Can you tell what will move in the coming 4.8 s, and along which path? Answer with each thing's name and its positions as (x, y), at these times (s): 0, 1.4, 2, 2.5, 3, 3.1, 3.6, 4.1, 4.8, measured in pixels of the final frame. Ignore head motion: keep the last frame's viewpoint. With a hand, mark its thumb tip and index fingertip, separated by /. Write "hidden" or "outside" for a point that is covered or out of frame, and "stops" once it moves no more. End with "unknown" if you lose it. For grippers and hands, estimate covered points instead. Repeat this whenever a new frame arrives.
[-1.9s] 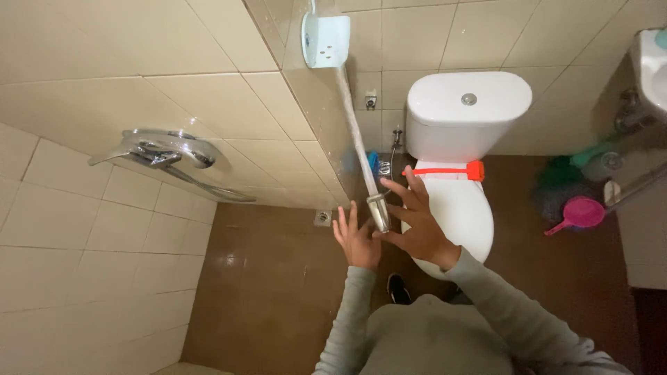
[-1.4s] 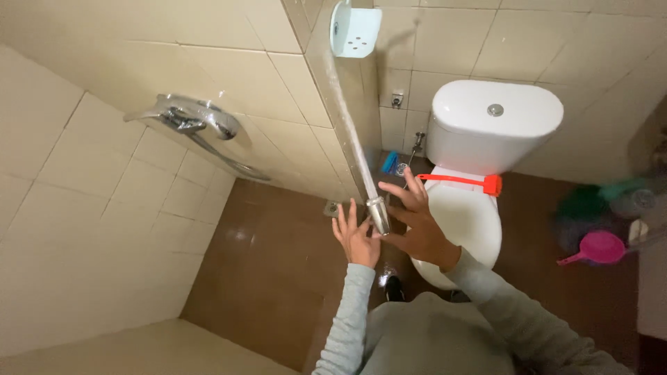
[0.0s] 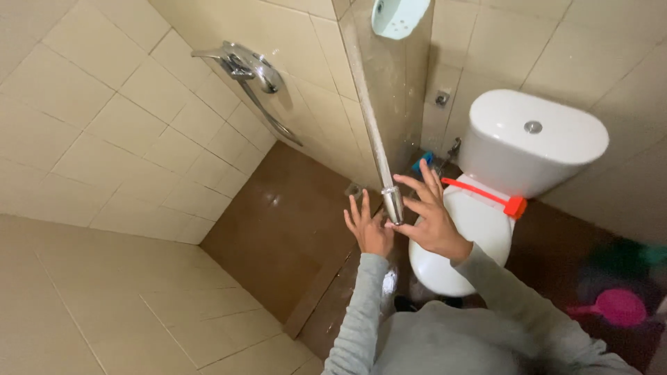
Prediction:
chrome bidet sprayer with hose: (394, 210) (407, 243) (413, 241) (411, 248) (407, 252) (408, 252) (409, 250) (408, 238) (403, 226)
left hand: (390, 222)/(388, 211) (419, 267)/(413, 266) (425, 271)/(418, 269) (424, 267)/(418, 263) (416, 260)/(415, 254) (416, 259)/(414, 252) (408, 250)/(405, 241) (409, 243)/(405, 233) (396, 224)/(397, 218)
right hand: (390, 229)/(390, 203) (407, 259)/(405, 239) (415, 260)/(410, 243) (415, 269)/(409, 246) (413, 272)/(407, 249) (414, 272)/(409, 251) (413, 267)/(405, 246) (414, 257)/(403, 236) (409, 241)/(401, 223)

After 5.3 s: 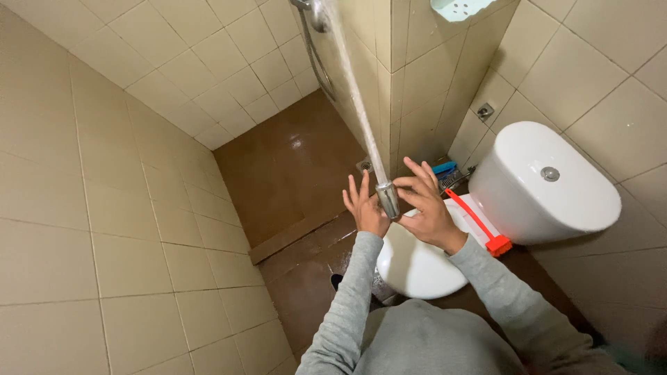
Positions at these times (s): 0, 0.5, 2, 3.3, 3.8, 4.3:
chrome bidet sprayer with hose: (390, 203) (388, 200) (423, 194) (443, 197) (436, 200) (433, 202)
left hand: (391, 203)/(390, 196) (395, 207)/(389, 198) (407, 207)/(399, 199) (429, 211)/(422, 205) (423, 215)/(419, 206) (422, 216)/(420, 206)
right hand: (387, 216)/(388, 196) (386, 214)/(387, 194) (407, 211)/(418, 187) (434, 214)/(448, 201) (428, 219)/(438, 193) (425, 221)/(432, 193)

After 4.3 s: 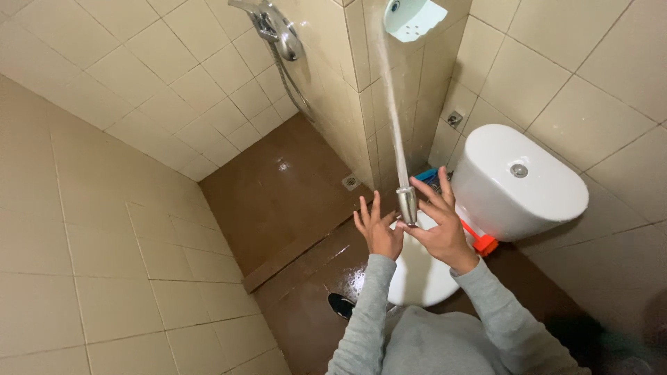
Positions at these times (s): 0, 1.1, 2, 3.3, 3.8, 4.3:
chrome bidet sprayer with hose: (407, 209) (411, 208) (411, 208) (407, 212) (417, 209) (427, 197)
left hand: (401, 224)/(399, 214) (405, 222)/(402, 215) (404, 221)/(402, 213) (397, 209)/(399, 197) (405, 205)/(405, 194) (413, 205)/(415, 196)
right hand: (399, 229)/(403, 201) (402, 227)/(406, 202) (401, 226)/(407, 200) (398, 225)/(402, 202) (407, 220)/(414, 197) (416, 214)/(425, 191)

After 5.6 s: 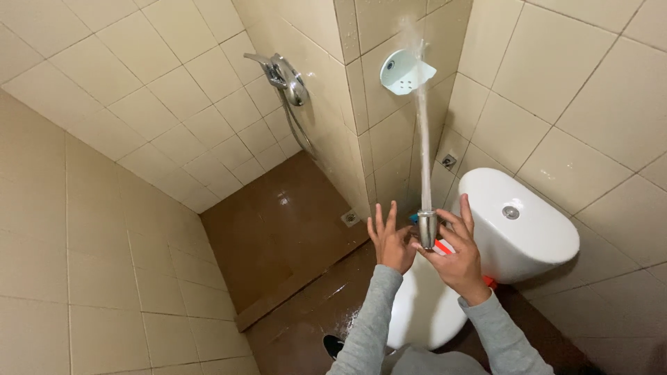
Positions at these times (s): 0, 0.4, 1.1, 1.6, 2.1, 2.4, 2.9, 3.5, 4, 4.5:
chrome bidet sprayer with hose: (426, 232) (435, 231) (433, 230) (399, 235) (373, 246) (368, 244) (375, 250) (373, 260) stops
left hand: (414, 241)/(414, 231) (421, 241)/(415, 233) (420, 235)/(418, 224) (397, 238)/(396, 228) (373, 255)/(375, 248) (376, 267)/(373, 266) (379, 285)/(375, 281) (377, 294)/(373, 292) (375, 303)/(371, 299) (369, 303)/(366, 300)
right hand: (413, 247)/(422, 225) (420, 247)/(430, 227) (420, 244)/(430, 225) (391, 250)/(396, 228) (365, 264)/(365, 238) (359, 264)/(362, 241) (365, 265)/(370, 249) (364, 271)/(369, 257) (366, 272)/(371, 264) (360, 266)/(366, 261)

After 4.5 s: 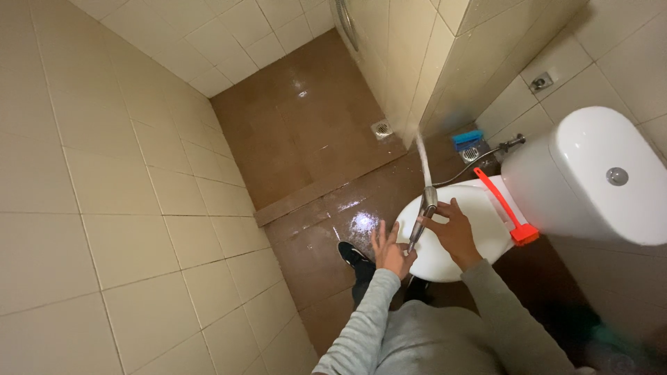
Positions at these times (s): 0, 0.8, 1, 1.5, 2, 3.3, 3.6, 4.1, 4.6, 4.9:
chrome bidet sprayer with hose: (426, 210) (412, 203) (396, 199) (384, 196) (386, 197) (390, 195) (407, 196) (443, 214) (407, 220) (390, 221)
left hand: (414, 254)/(410, 250) (404, 238)/(400, 236) (400, 229)/(398, 225) (388, 214)/(390, 210) (386, 212)/(393, 205) (389, 208)/(398, 200) (403, 214)/(403, 206) (418, 250)/(415, 244) (405, 251)/(400, 242) (401, 250)/(396, 240)
right hand: (420, 220)/(426, 213) (403, 215)/(410, 202) (391, 212)/(397, 191) (378, 211)/(383, 188) (380, 211)/(385, 189) (382, 208)/(390, 185) (397, 211)/(404, 191) (432, 225)/(441, 206) (403, 237)/(405, 214) (392, 242)/(387, 220)

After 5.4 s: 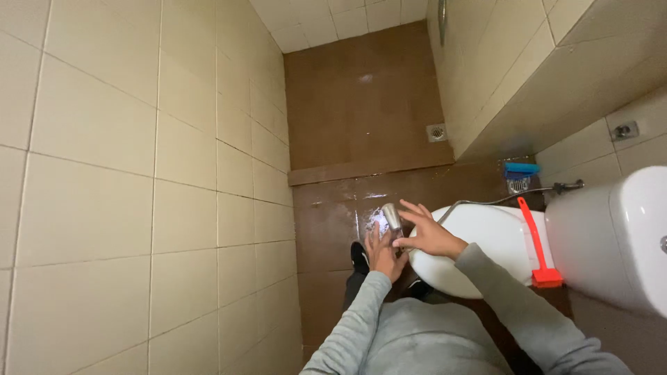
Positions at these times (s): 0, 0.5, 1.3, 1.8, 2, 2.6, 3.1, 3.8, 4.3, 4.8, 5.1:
chrome bidet sprayer with hose: (394, 226) (395, 222) (430, 229) (404, 223) (393, 218) (373, 220) (374, 221) (366, 215) (387, 207) (400, 210) (403, 209)
left hand: (406, 253)/(401, 235) (397, 250)/(394, 242) (399, 264)/(398, 258) (395, 261)/(390, 254) (393, 258)/(388, 253) (389, 250)/(386, 245) (389, 248)/(386, 238) (386, 240)/(382, 234) (395, 238)/(391, 234) (403, 241)/(397, 240) (403, 239)/(400, 236)
right hand: (395, 246)/(395, 218) (389, 237)/(392, 214) (418, 233)/(419, 236) (394, 231)/(397, 225) (385, 230)/(389, 219) (367, 236)/(369, 222) (368, 235)/(371, 221) (364, 230)/(366, 214) (381, 222)/(388, 208) (392, 225)/(402, 212) (395, 223)/(405, 210)

